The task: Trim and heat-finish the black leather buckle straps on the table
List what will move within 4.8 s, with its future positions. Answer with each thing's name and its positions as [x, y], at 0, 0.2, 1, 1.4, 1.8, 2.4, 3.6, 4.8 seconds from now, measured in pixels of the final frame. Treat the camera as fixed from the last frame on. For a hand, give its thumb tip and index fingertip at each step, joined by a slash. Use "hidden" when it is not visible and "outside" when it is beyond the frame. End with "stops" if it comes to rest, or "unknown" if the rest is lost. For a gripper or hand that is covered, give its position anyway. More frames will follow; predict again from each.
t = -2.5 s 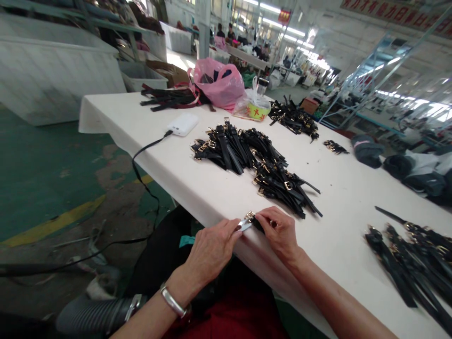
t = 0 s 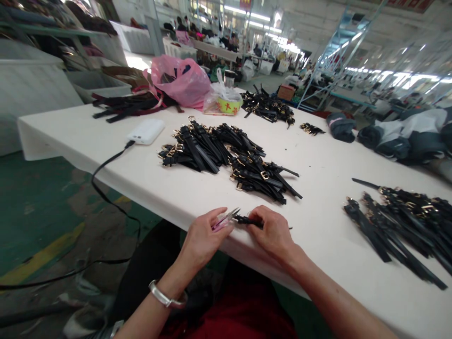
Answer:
pink-handled thread snips: [225, 221] [229, 216] [222, 221] [225, 222] [226, 221] [226, 222] [219, 217] [212, 228]
black leather buckle strap: [256, 222] [255, 224] [250, 220] [249, 220] [249, 221] [249, 221] [265, 220] hidden
left hand: [232, 224]/[227, 208] [237, 221]/[237, 215] [221, 225]/[222, 218] [221, 229]/[224, 218] [221, 229]/[226, 218] [219, 228]/[225, 218] [215, 226]/[216, 216] [211, 234]/[212, 222]
right hand: [252, 226]/[250, 223] [254, 225]/[250, 226] [240, 223]/[242, 218] [239, 223]/[241, 218] [239, 222]/[240, 218] [238, 223]/[240, 219] [258, 219]/[258, 215] [299, 178]/[296, 183]

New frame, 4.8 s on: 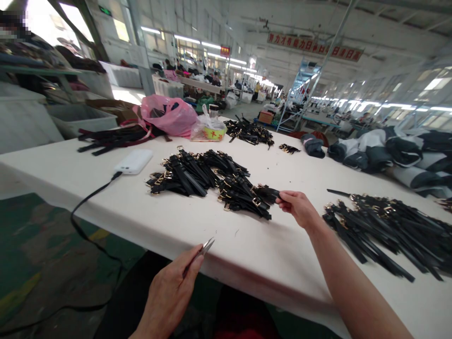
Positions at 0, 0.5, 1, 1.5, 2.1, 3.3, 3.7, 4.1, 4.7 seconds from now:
pink-handled thread snips: [202, 251] [206, 248] [214, 247] [210, 240] [220, 240] [210, 234] [214, 232] [215, 233] [217, 248]
black leather buckle strap: [271, 194] [246, 240] [243, 239] [245, 244] [245, 251] [226, 241] [227, 240] stops
left hand: [201, 257]/[203, 245] [205, 253]/[206, 243] [213, 253]/[214, 243] [210, 249]/[211, 235] [216, 249]/[218, 234] [218, 237]/[215, 240] [214, 235]/[216, 238] [213, 235]/[214, 237] [212, 257]/[215, 248]
right hand: [278, 194]/[277, 199] [268, 242]/[262, 243] [238, 244]/[232, 234] [230, 230]/[226, 236] [229, 239]/[224, 241] [230, 240]/[226, 240] [229, 236]/[230, 244] [230, 232]/[232, 239] [230, 232]/[231, 239]

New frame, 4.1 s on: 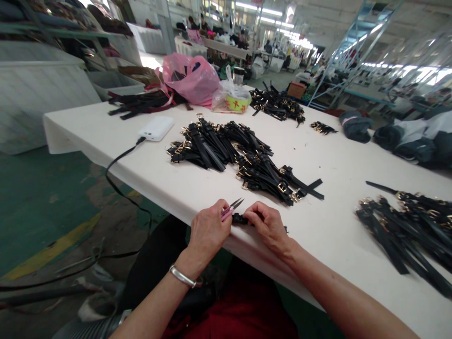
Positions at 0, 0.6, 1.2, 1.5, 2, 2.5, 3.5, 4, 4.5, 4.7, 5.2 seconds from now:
pink-handled thread snips: [230, 210] [231, 226] [234, 226] [235, 225] [236, 225] [222, 225] [223, 222] [223, 222] [225, 222] stops
black leather buckle strap: [244, 220] [245, 221] [245, 222] [244, 220] [244, 219] [245, 220] [237, 216] [235, 215] [238, 218] [238, 218] [242, 221]
left hand: [228, 212]/[229, 214] [227, 235]/[230, 225] [231, 228]/[232, 229] [229, 229]/[233, 228] [225, 230]/[233, 226] [216, 234]/[222, 224] [219, 228]/[223, 219] [218, 230]/[223, 218] [222, 228]/[226, 217] stops
right hand: [246, 212]/[248, 219] [246, 212]/[247, 219] [247, 213]/[248, 219] [246, 214]/[247, 220] [246, 212]/[247, 218] [251, 217]/[258, 230] [237, 220]/[237, 220] [241, 218]/[239, 222] [236, 214]/[238, 220] [235, 214]/[237, 220] [239, 207]/[243, 216]

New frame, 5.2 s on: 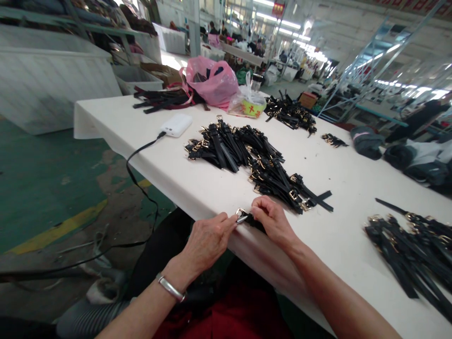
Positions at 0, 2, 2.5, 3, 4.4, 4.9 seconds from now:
pink-handled thread snips: [239, 219] hidden hidden [215, 218] hidden hidden
black leather buckle strap: [255, 222] hidden hidden [253, 248] [372, 244] outside

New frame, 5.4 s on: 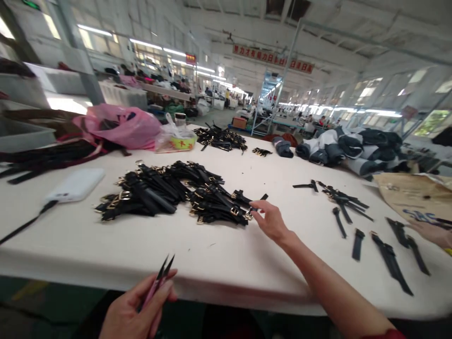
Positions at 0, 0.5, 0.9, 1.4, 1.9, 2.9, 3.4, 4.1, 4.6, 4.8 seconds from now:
pink-handled thread snips: hidden [150, 297] [153, 297] [157, 267] [172, 257] [162, 256] [173, 252] [175, 283] [170, 280] [165, 270]
black leather buckle strap: hidden [241, 199] [240, 201] [203, 261] [209, 260] [203, 257] [206, 261] [204, 258] [205, 258] [200, 259]
right hand: [255, 212]/[251, 205] [243, 207]/[233, 205] [231, 202]/[228, 197] [198, 271]/[192, 264] [196, 271]/[197, 262] [191, 269]/[193, 261] [191, 266]/[187, 262] [192, 266]/[189, 259] [195, 265]/[191, 259] [192, 267]/[189, 261]

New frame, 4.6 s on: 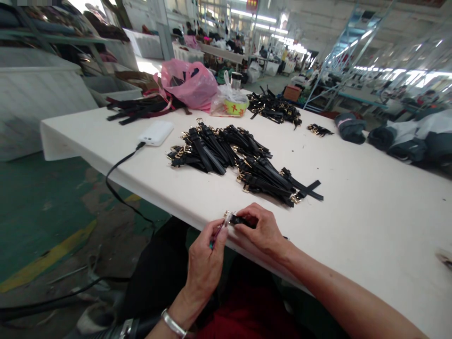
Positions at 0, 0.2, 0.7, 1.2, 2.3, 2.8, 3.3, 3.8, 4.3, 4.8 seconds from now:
pink-handled thread snips: [219, 231] [216, 222] [214, 232] [221, 228] [218, 229] [223, 230] [230, 221] [231, 226] [229, 227] [209, 227]
black leather buckle strap: [249, 223] [245, 223] [234, 219] [237, 221] [241, 224] [246, 226] [246, 223] [245, 224] [245, 225] [253, 234]
left hand: [225, 230]/[227, 222] [220, 223]/[222, 217] [217, 236]/[221, 230] [219, 233]/[224, 226] [221, 234]/[225, 226] [222, 236]/[227, 227] [226, 233]/[231, 221] [219, 235]/[231, 224] [220, 232]/[227, 229] [211, 231]/[214, 223]
right hand: [239, 226]/[236, 219] [236, 226]/[234, 220] [233, 217]/[232, 223] [231, 215]/[235, 221] [245, 227]/[257, 233] [238, 218]/[236, 219] [240, 217]/[242, 222] [240, 218]/[241, 223] [241, 216]/[242, 222] [288, 258]/[282, 257]

